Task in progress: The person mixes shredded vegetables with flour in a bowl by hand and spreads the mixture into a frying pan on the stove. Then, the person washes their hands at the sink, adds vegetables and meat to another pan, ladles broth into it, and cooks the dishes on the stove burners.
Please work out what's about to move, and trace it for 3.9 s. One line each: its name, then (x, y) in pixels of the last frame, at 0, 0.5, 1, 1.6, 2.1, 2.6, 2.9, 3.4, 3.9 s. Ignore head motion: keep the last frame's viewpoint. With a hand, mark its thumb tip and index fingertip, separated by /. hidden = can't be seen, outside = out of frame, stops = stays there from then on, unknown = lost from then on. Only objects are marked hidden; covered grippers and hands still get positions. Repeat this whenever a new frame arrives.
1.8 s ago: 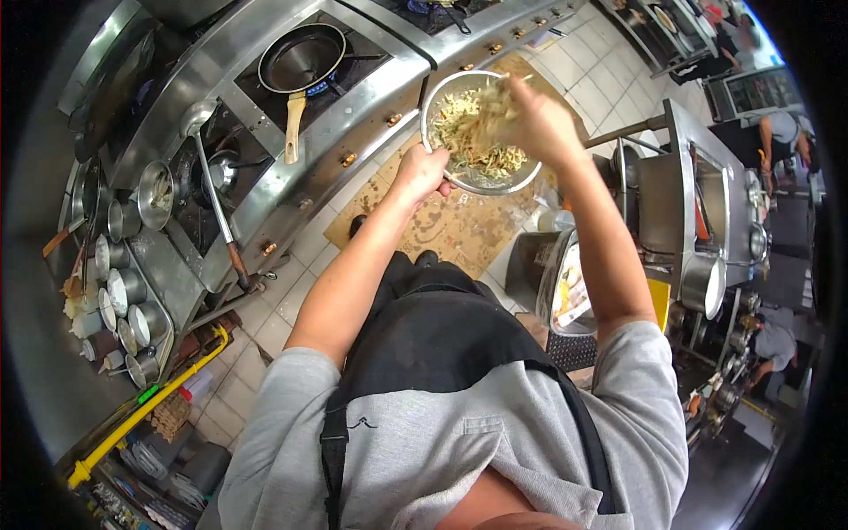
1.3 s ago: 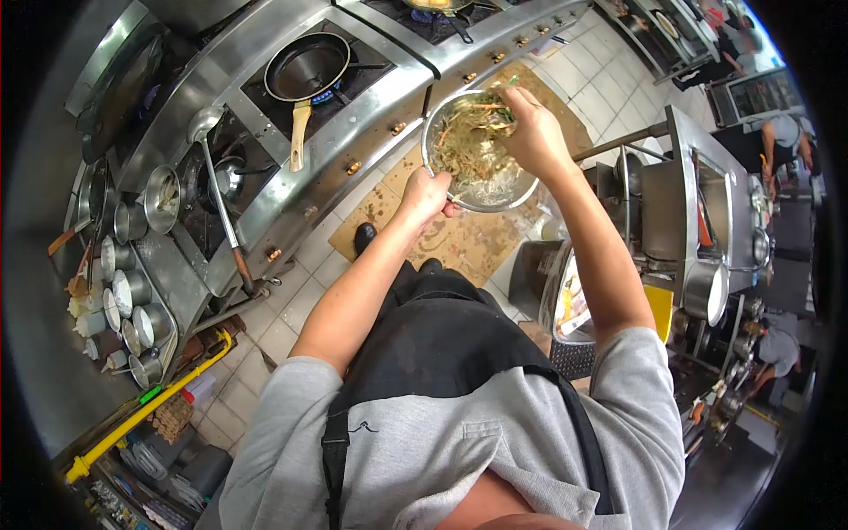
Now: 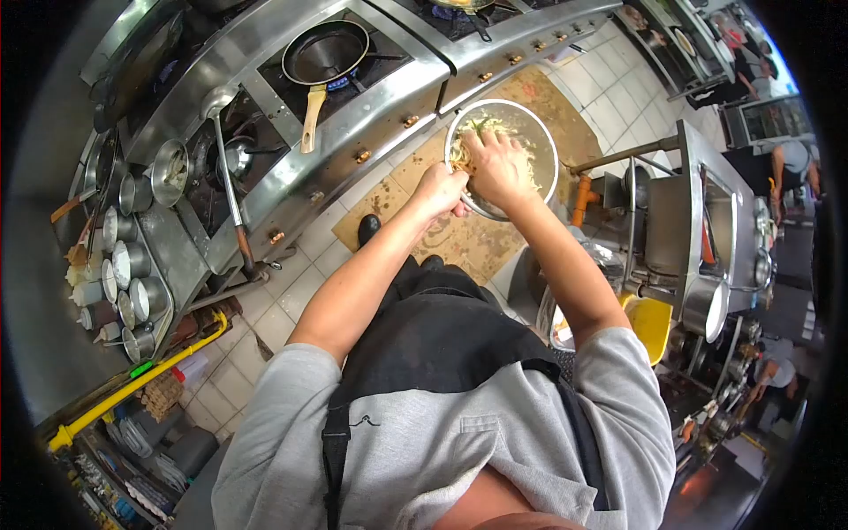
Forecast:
large steel mixing bowl: (501, 159) (487, 135) (462, 126) (350, 107) (266, 75) (227, 102) (218, 109) (225, 109) (317, 44)
floured shredded vegetable mixture: (496, 159) (484, 135) (453, 129) (350, 110) (265, 74) (229, 102) (221, 107) (228, 107) (317, 47)
left hand: (463, 172)/(468, 187) (450, 151)/(456, 164) (424, 147)/(434, 157) (321, 142)/(336, 150) (250, 112)/(266, 114) (215, 139)/(228, 139) (209, 145)/(222, 145) (218, 148)/(231, 144) (291, 77)/(304, 82)
right hand: (485, 162)/(472, 133) (524, 104)/(523, 65) (485, 60)/(476, 40) (365, 87)/(360, 64) (283, 1)/outside (315, 48)/(311, 41) (315, 38)/(314, 34) (312, 31)/(314, 30) (388, 4)/(398, 12)

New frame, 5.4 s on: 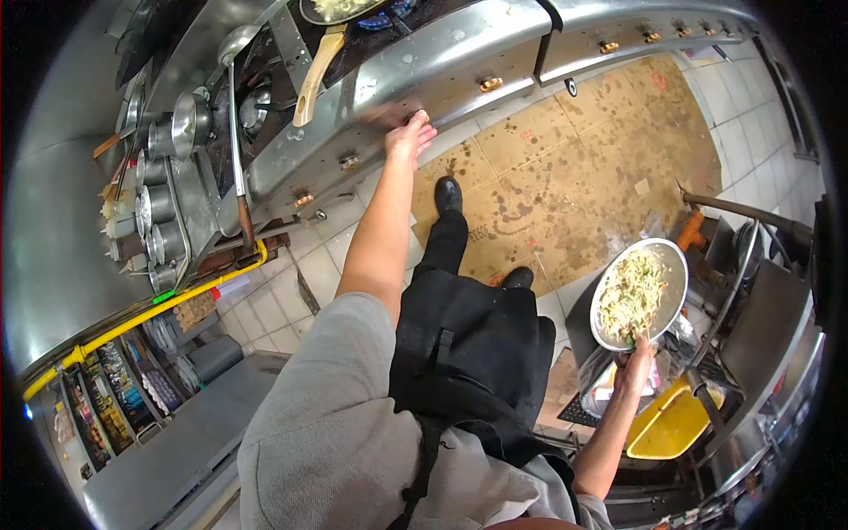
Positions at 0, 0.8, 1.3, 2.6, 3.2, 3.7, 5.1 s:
large steel mixing bowl: (639, 294) (594, 264) (326, 9) outside outside outside outside
floured shredded vegetable mixture: (632, 294) (587, 262) (317, 16) outside outside outside outside
left hand: (423, 108)/(426, 116) (548, 245)/(544, 234) (259, 51)/(284, 75) outside outside outside outside
right hand: (636, 333)/(634, 320) (637, 296)/(625, 289) (301, 9)/outside outside outside outside outside

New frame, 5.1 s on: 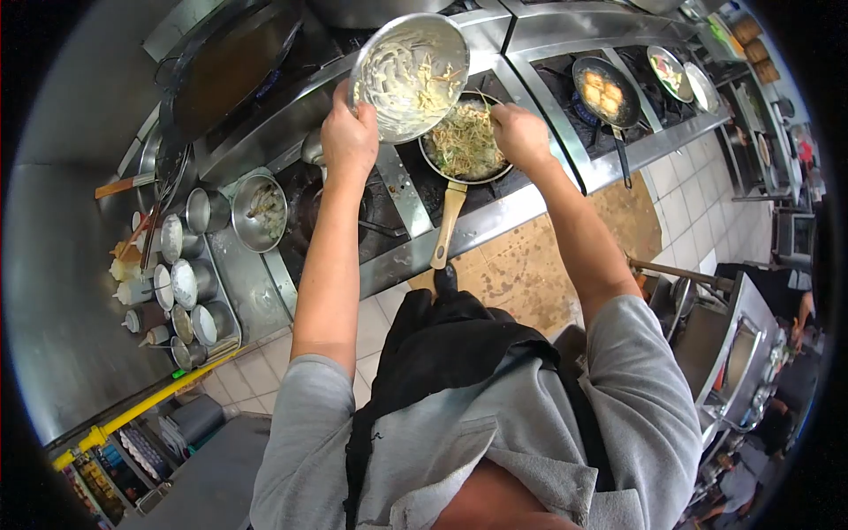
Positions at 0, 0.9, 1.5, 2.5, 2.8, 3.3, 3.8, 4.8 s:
large steel mixing bowl: (409, 77) (417, 72) (412, 73) (412, 82) (408, 79) (359, 143) (341, 212) (342, 208)
left hand: (361, 97)/(348, 77) (371, 92)/(355, 68) (365, 93)/(350, 72) (364, 100)/(351, 79) (358, 98)/(346, 77) (319, 181)/(311, 169) (313, 253)/(308, 242) (309, 253)/(309, 242)
right hand: (498, 121)/(495, 118) (480, 120)/(471, 115) (478, 156)/(467, 153) (510, 148)/(521, 139) (515, 156)/(520, 153) (480, 132)/(471, 129) (460, 156)/(452, 158) (508, 140)/(505, 139)

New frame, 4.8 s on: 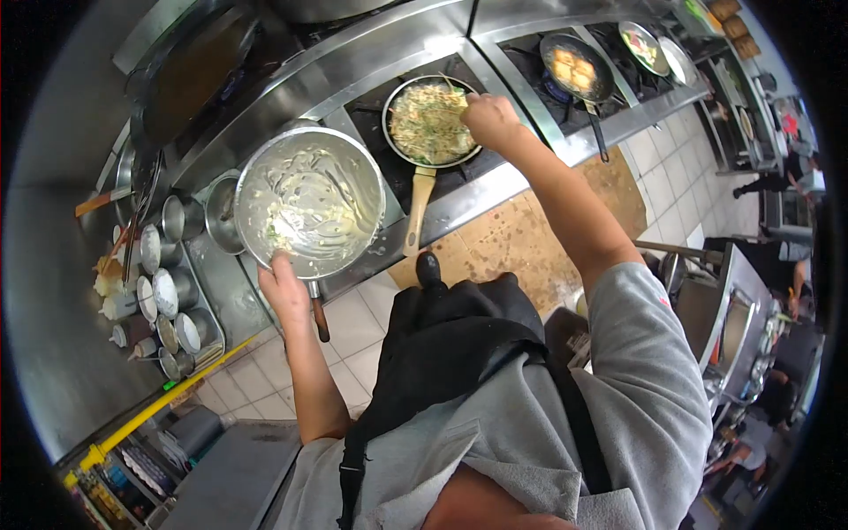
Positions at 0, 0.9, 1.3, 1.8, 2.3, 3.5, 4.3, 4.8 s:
large steel mixing bowl: (310, 201) (732, 278) (732, 331) (736, 326) (740, 320) hidden hidden hidden
left hand: (278, 248)/(279, 238) (716, 255)/(711, 241) (744, 283)/(741, 279) (757, 304)/(753, 304) (741, 349)/(738, 357) (756, 305)/(756, 305) (666, 168)/(656, 166) (627, 52)/(628, 62)
right hand: (476, 120)/(473, 120) (735, 311)/(734, 306) (729, 342)/(727, 336) (747, 387)/(747, 383) (742, 350)/(741, 345) (714, 352)/(712, 353) (679, 252)/(681, 246) (690, 186)/(688, 188)

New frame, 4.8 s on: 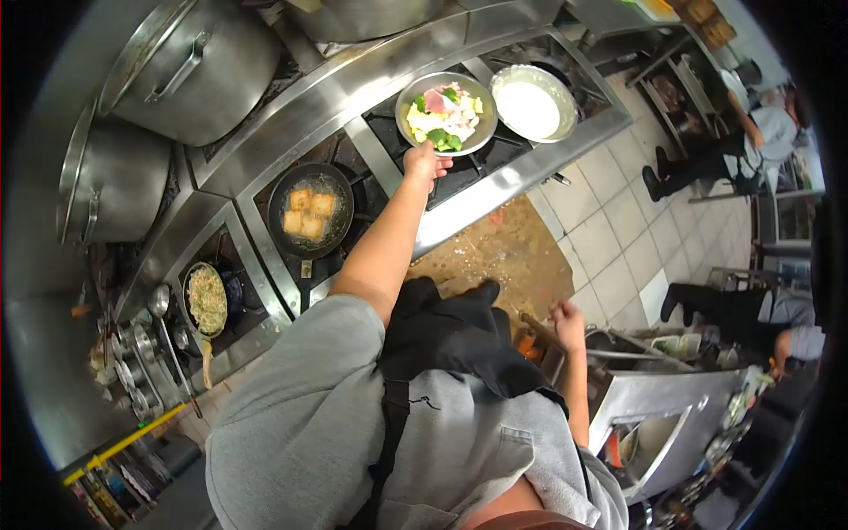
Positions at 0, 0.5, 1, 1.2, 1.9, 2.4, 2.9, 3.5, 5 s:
medium steel ingredient bowl: (447, 114) (441, 139) (297, 381) (291, 444) (249, 486) (201, 473) (182, 458) (180, 446) (374, 495)
broccoli, cabbage and raw meat pieces: (444, 117) (438, 142) (299, 381) (293, 444) (250, 485) (203, 473) (182, 457) (180, 444) (373, 492)
steel bowl of pale batter: (534, 103) (525, 99) (496, 114) (413, 150) (170, 375) (157, 398) (150, 393) stops
long steel ladle with wooden grip: (175, 352) (175, 352) (175, 352) (175, 352) (175, 352) (175, 352) (175, 375) (180, 392) (211, 462)
left hand: (430, 135)/(441, 145) (410, 175)/(421, 180) (316, 419)/(326, 412) (312, 466)/(322, 460) (271, 499)/(276, 494) (221, 490)/(225, 486) (194, 473)/(197, 470) (184, 458)/(188, 456) (339, 477)/(343, 475)
right hand: (553, 304)/(551, 306) (545, 113)/(543, 123) (535, 132)/(530, 134) (461, 163)/(457, 168) (173, 368)/(180, 369) (160, 396)/(166, 397) (160, 409)/(171, 407) (190, 428)/(196, 432) (392, 506)/(388, 500)

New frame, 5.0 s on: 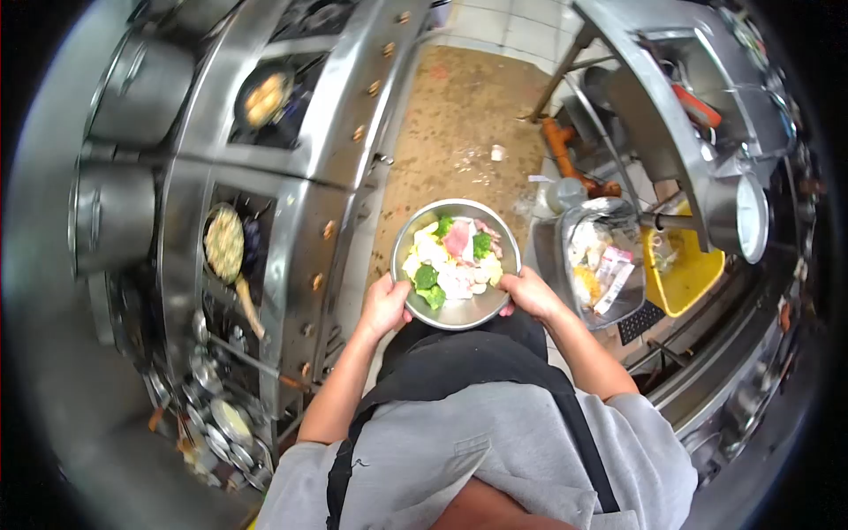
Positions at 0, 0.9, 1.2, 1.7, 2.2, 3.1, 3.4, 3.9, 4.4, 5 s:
medium steel ingredient bowl: (456, 264) outside outside outside outside outside (700, 82) (695, 81) hidden hidden
broccoli, cabbage and raw meat pieces: (452, 261) outside outside outside outside outside outside outside outside outside
gray frying pan with black handle: hidden hidden (436, 12) (428, 28) (465, 16) outside outside outside outside outside
left hand: (406, 280)/(413, 283) (440, 4)/(444, 15) (430, 8)/(435, 16) (436, 25)/(436, 26) (491, 43)/(489, 44) outside outside/(500, 0) (516, 10)/(511, 11) (524, 13)/(518, 15) (589, 24)/(581, 27)
right hand: (498, 278)/(491, 281) outside outside outside/(625, 3) outside outside (706, 102)/(698, 101) (703, 105)/(693, 103) (733, 136)/(735, 141) (696, 47)/(682, 45)

